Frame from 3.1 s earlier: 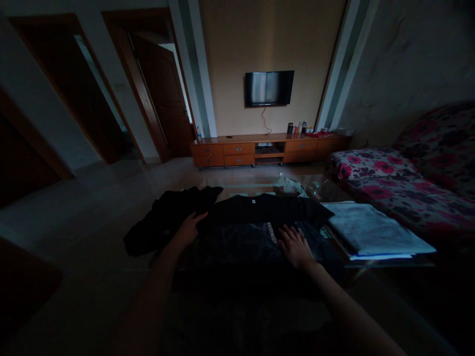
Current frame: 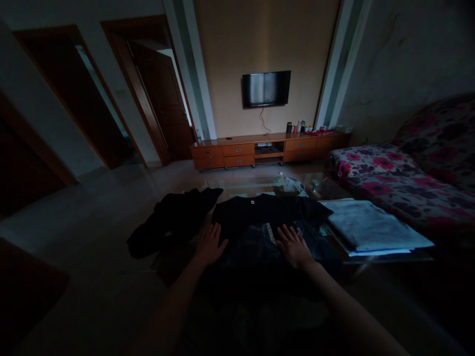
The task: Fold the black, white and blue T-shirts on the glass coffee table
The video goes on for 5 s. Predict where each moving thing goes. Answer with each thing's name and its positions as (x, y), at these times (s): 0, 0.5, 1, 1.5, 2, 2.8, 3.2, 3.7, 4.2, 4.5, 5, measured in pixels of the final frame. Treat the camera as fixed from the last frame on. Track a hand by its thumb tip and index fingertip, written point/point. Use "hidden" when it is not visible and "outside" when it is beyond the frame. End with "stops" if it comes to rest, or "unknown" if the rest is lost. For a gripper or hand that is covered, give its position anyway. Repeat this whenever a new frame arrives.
black T-shirt with a chest print: (258, 244) (262, 242) (262, 241) (262, 240) (258, 240) (260, 241) (260, 240) (258, 239) (257, 236) stops
right hand: (279, 242)/(279, 229) (306, 220)/(308, 216) unknown

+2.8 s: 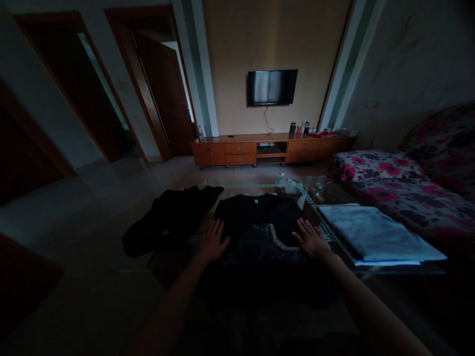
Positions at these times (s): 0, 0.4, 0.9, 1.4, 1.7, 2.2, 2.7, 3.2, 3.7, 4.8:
black T-shirt with a chest print: (261, 244) (262, 243) (259, 243) (258, 239) (258, 239) (257, 236) (257, 230) (259, 232) (258, 231) hidden
left hand: (229, 237)/(224, 224) (228, 235)/(222, 222) (231, 227)/(226, 221) (236, 216)/(234, 208) (233, 216)/(228, 207) (232, 208)/(225, 199) (231, 199)/(228, 198) (229, 221)/(224, 211) (228, 217)/(222, 209) unknown
right hand: (296, 234)/(299, 221) (298, 235)/(297, 221) (287, 228)/(288, 221) (281, 220)/(280, 222) (277, 215)/(280, 207) (278, 205)/(285, 197) (280, 197)/(284, 196) (286, 216)/(292, 207) (286, 214)/(293, 204) unknown

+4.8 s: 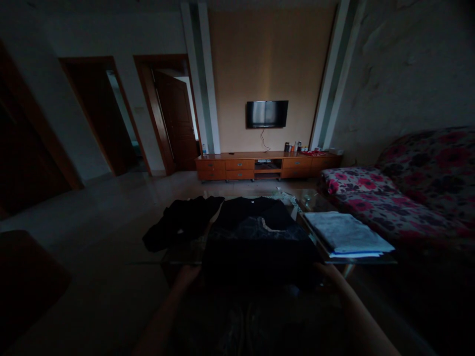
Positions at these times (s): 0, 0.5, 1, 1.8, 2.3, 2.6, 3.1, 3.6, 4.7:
black T-shirt with a chest print: hidden (257, 243) (256, 247) (255, 248) (255, 244) (255, 250) (258, 238) (256, 231) (255, 228)

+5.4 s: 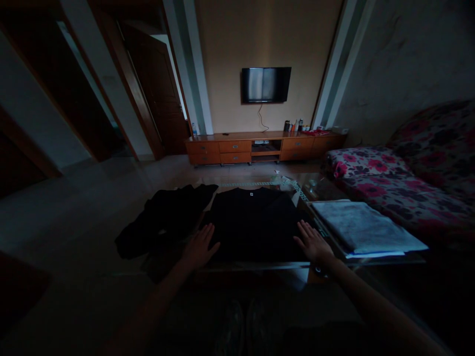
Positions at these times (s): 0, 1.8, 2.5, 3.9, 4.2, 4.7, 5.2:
right hand: (293, 239)/(295, 225) (300, 241)/(301, 226) (300, 241)/(301, 226) (280, 227)/(287, 219) (243, 228)/(244, 218) (290, 222)/(294, 211) (258, 227)/(262, 214)

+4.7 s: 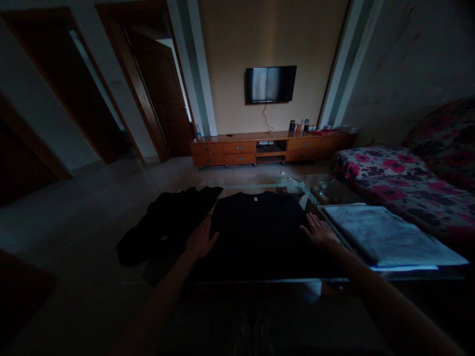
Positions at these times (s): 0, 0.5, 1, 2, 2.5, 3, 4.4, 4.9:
black T-shirt with a chest print: (260, 236) (259, 237) (261, 239) (262, 237) (260, 237) (259, 237) (265, 254) (264, 256)
left hand: (219, 233)/(211, 220) (244, 241)/(243, 225) (212, 260)/(211, 240) (210, 232)/(210, 234) (219, 203)/(218, 201) (221, 199)/(222, 195) (226, 255)/(235, 245) (227, 270)/(236, 254)
right hand: (301, 228)/(304, 216) (267, 234)/(270, 219) (309, 251)/(311, 233) (315, 228)/(314, 222) (292, 199)/(293, 194) (287, 193)/(288, 192) (299, 259)/(291, 252) (301, 267)/(295, 261)

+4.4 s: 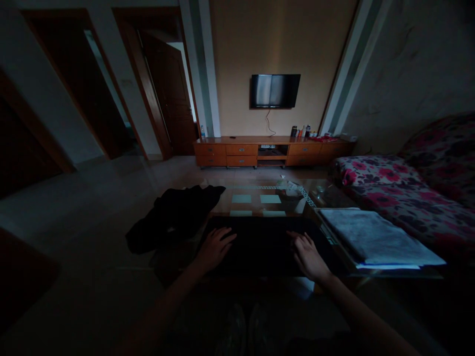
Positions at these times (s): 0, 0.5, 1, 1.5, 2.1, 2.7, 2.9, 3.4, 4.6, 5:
black T-shirt with a chest print: (264, 246) (264, 248) (265, 247) (263, 248) (264, 248) (263, 250) (263, 249) (264, 245) (262, 237) (262, 236)
left hand: (229, 246)/(238, 238) (230, 259)/(238, 246) (247, 229)/(250, 223) (254, 232)/(252, 219) (253, 229)/(251, 216) (238, 226)/(231, 214) (233, 225)/(226, 214) (251, 223)/(250, 212) (223, 219)/(222, 211) (247, 238)/(246, 225)
right hand: (295, 252)/(288, 245) (296, 259)/(291, 254) (276, 227)/(277, 231) (260, 230)/(262, 217) (255, 226)/(255, 217) (271, 225)/(272, 215) (281, 226)/(285, 215) (262, 221)/(268, 211) (291, 222)/(298, 211) (267, 234)/(271, 221)

